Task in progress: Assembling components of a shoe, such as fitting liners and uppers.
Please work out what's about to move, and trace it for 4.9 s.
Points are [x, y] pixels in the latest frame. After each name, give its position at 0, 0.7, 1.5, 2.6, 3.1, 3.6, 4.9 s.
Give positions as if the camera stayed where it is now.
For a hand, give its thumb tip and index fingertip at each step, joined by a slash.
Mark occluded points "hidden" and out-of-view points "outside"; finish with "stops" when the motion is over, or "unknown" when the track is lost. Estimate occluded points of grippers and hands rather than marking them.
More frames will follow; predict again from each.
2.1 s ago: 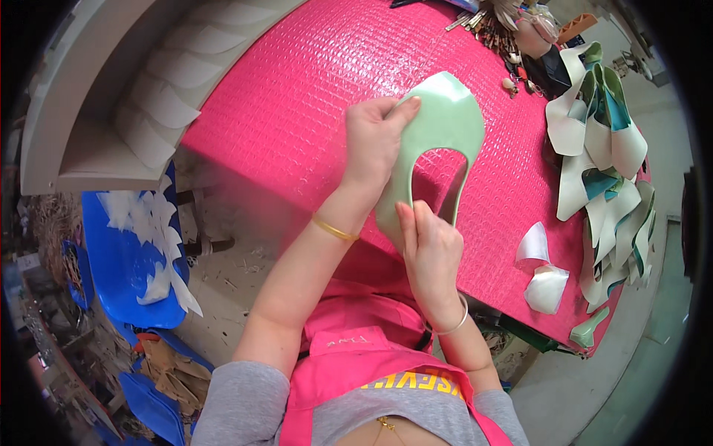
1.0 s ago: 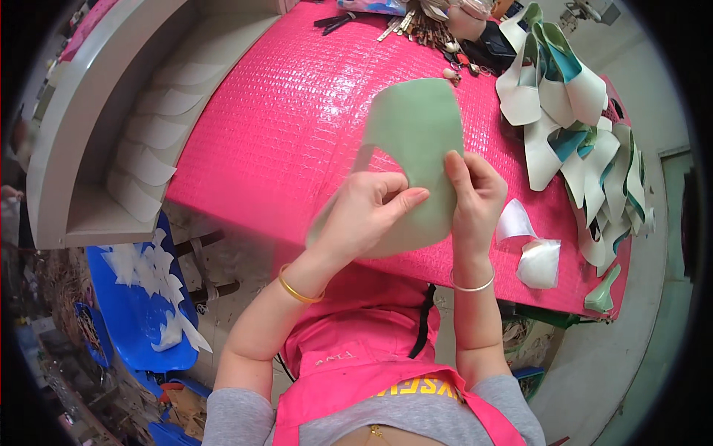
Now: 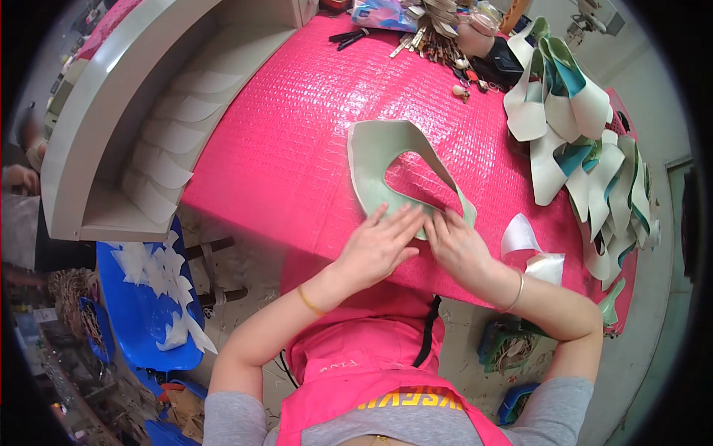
mint green shoe upper: [390, 167] [478, 204] [613, 301] [607, 307] stops
mint shoe upper with white backing and teal lining: hidden hidden hidden [526, 177] [407, 177] [389, 172] [374, 252]
translucent white toe stiffener: [519, 235] [519, 235] [519, 235] [519, 235] [527, 226] [447, 181] [425, 256]
left hand: [409, 248]/[422, 219] [295, 157]/[298, 146] [374, 214]/[384, 204] [541, 135]/[543, 98] [478, 152]/[474, 136] [359, 109]/[341, 102] [361, 266]/[368, 249]
right hand: [439, 241]/[432, 221] [515, 261]/[511, 252] [604, 293]/[603, 303] [542, 127]/[519, 93] [538, 237]/[538, 219] [486, 186]/[469, 177] [431, 235]/[407, 228]

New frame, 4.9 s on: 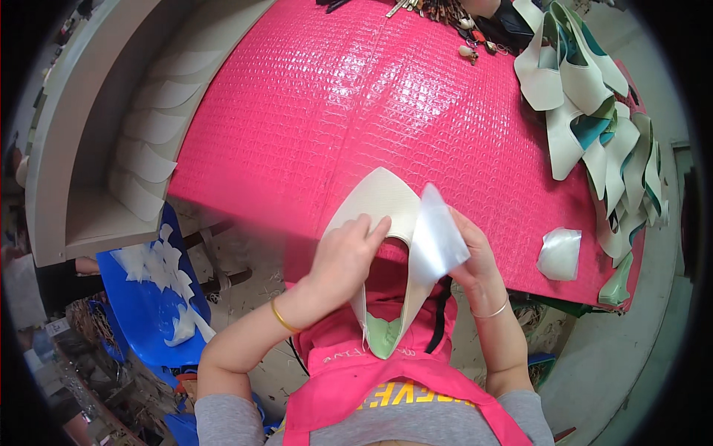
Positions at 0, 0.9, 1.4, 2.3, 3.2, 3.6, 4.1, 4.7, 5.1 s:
mint shoe upper with white backing and teal lining: [384, 234] [382, 243] [386, 239] [375, 239] [362, 153] [400, 97] [398, 91] [392, 79] [394, 84]
translucent white toe stiffener: [439, 234] [383, 207] [385, 207] [367, 207] [332, 68] [394, 60] [395, 55] [389, 44] [413, 31]
long white side reinforcement piece: hidden hidden hidden hidden hidden [178, 58] [191, 60] [176, 43] [237, 9]
left hand: [369, 248]/[377, 228] [364, 201]/[349, 214] [354, 261]/[366, 232] [314, 278]/[318, 260] [336, 136]/[340, 125] [309, 106]/[304, 86] [213, 71]/[212, 68] [186, 48]/[184, 45] outside
right hand: [446, 211]/[419, 204] [407, 196]/[412, 205] [417, 231]/[426, 198] [396, 230]/[367, 209] [414, 225]/[416, 214] [424, 167]/[417, 142] [450, 176]/[443, 160] [443, 156]/[429, 132] [291, 40]/outside

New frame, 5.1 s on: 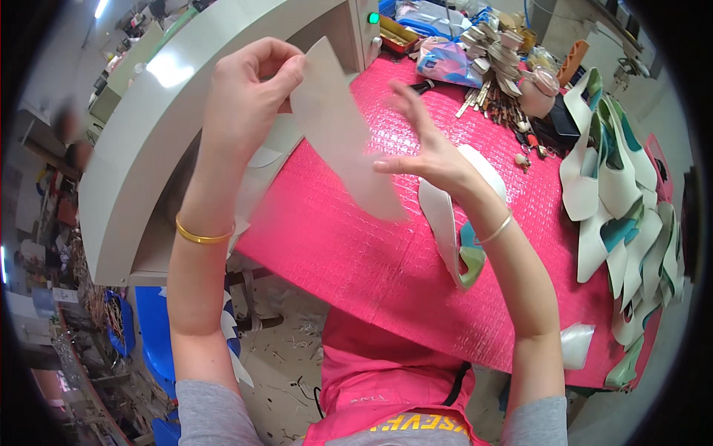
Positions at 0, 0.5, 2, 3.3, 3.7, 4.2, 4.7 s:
mint shoe upper with white backing and teal lining: [457, 212] [458, 200] [536, 211] [489, 239] [495, 245] [497, 246] [481, 223]
translucent white toe stiffener: [479, 163] [464, 166] hidden [503, 182] [502, 188] [500, 195] hidden
long white side reinforcement piece: [343, 132] [560, 303] [572, 222] [502, 279] [501, 294] [504, 288] [480, 257]
left hand: [303, 59]/[304, 64] [460, 287]/[456, 261] [572, 122]/[570, 154] [454, 281]/[462, 273] [492, 280]/[491, 248] [471, 309]/[474, 292] [443, 204]/[463, 212]
right hand: [377, 156]/[394, 97] [573, 276]/[562, 248] [530, 251]/[580, 219] [503, 228]/[504, 221] [493, 236]/[498, 225] [522, 230]/[520, 222] [463, 283]/[462, 264]

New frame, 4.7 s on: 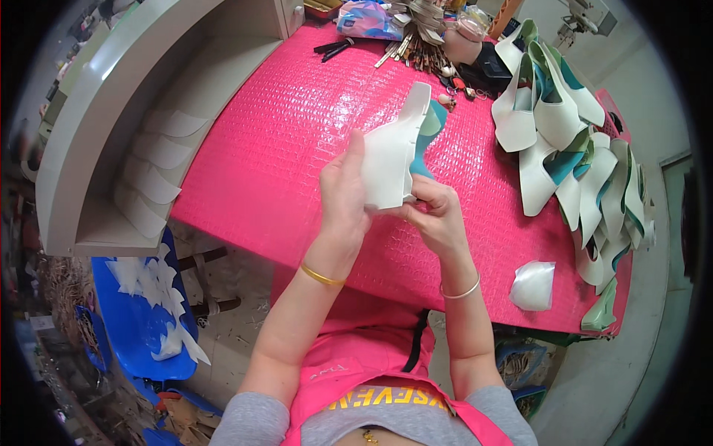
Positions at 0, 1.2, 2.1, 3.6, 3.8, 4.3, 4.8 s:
mint shoe upper with white backing and teal lining: [399, 151] [388, 116] [345, 148] [378, 143] [370, 148] [381, 182] [389, 177]
long white side reinforcement piece: [387, 167] [409, 138] hidden hidden hidden [399, 220] [401, 223]
left hand: [354, 133]/[380, 143] [410, 195]/[415, 178] [317, 132]/[321, 148] [355, 188]/[378, 167] [344, 192]/[376, 177] [363, 261]/[383, 256] [376, 210]/[391, 196]
right hand: [390, 215]/[386, 196] [441, 142]/[411, 135] [369, 79]/[368, 104] [397, 77]/[398, 96] [390, 77]/[391, 94] [437, 198]/[449, 188] [439, 218]/[433, 201]

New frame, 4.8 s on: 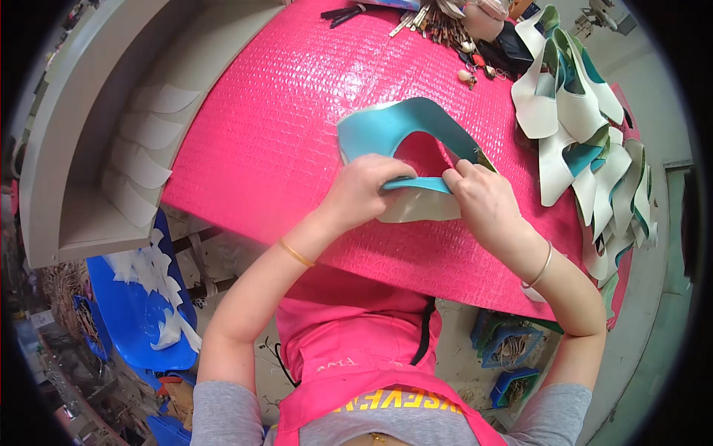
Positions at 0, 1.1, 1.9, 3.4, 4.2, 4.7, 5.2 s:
mint shoe upper with white backing and teal lining: [407, 156] [370, 162] [359, 157] [384, 146] [462, 142] [439, 145] [442, 143]
left hand: [392, 192]/[409, 178] [389, 202]/[388, 197] [394, 196]/[396, 178] [446, 211]/[448, 188] [434, 215]/[433, 210] [442, 213]/[449, 190] [450, 208]/[459, 188]
right hand: [459, 202]/[453, 184] [426, 182]/[429, 182] [413, 181]/[421, 167] [449, 168]/[443, 155] [482, 193]/[478, 184] [462, 167]/[464, 158] [466, 175]/[464, 164]

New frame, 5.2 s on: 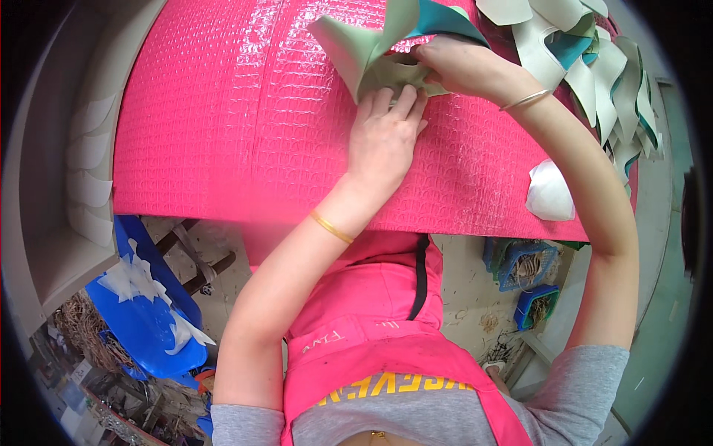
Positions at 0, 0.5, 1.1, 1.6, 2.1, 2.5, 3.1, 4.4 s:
mint shoe upper with white backing and teal lining: [388, 47] [428, 40] [340, 90] [337, 81] [347, 90] [340, 88] [363, 70] [390, 65]
left hand: [416, 120]/[422, 94] [373, 143]/[369, 138] [334, 187]/[337, 155] [357, 180]/[357, 147] [352, 187]/[355, 152] [356, 187]/[360, 151] [372, 179]/[373, 145] [416, 155]/[416, 121]
right hand: [429, 78]/[425, 66] [449, 101]/[439, 92] [361, 122]/[344, 104] [368, 135]/[338, 111] [361, 130]/[348, 111] [360, 128]/[341, 115] [394, 122]/[372, 103] [400, 92]/[378, 76]

